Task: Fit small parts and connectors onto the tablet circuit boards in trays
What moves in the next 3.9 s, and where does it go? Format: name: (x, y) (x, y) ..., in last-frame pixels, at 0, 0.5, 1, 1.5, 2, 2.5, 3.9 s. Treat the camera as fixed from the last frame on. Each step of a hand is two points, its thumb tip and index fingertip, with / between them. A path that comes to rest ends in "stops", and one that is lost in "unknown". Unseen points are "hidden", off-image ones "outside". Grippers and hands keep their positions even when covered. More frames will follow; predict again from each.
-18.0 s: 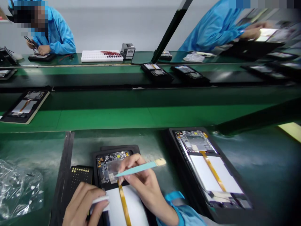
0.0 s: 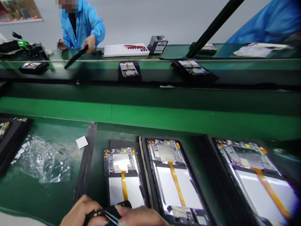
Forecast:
teal tweezers with cream end: hidden hidden (163, 185) (126, 142) (122, 143) stops

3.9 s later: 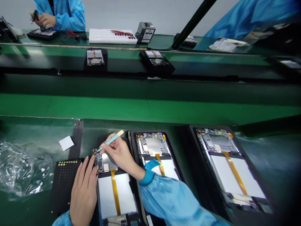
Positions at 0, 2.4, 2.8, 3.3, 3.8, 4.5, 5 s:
teal tweezers with cream end: (111, 141) (212, 177) (186, 195) (160, 184) (180, 205) (115, 145) (118, 147)
open tablet on flat black mat: (115, 186) hidden (109, 94) (128, 95) stops
open tablet on beige-edged black tray: (159, 163) (168, 177) (146, 183) (132, 182) (136, 185) stops
black sheet of small stickers: (65, 183) (65, 183) (65, 183) (65, 183) (79, 188) (74, 166) (74, 166)
right hand: (101, 144)/(107, 142) (191, 179)/(183, 179) (172, 197)/(163, 197) (153, 180)/(156, 186) (172, 191)/(156, 206) (114, 152)/(113, 148) (115, 150)/(114, 150)

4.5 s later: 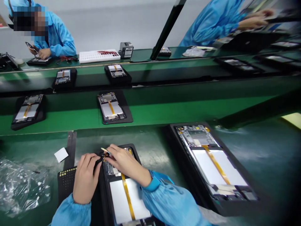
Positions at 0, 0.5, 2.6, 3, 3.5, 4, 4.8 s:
teal tweezers with cream end: (106, 151) (109, 154) (111, 150) (110, 149) (109, 145) stops

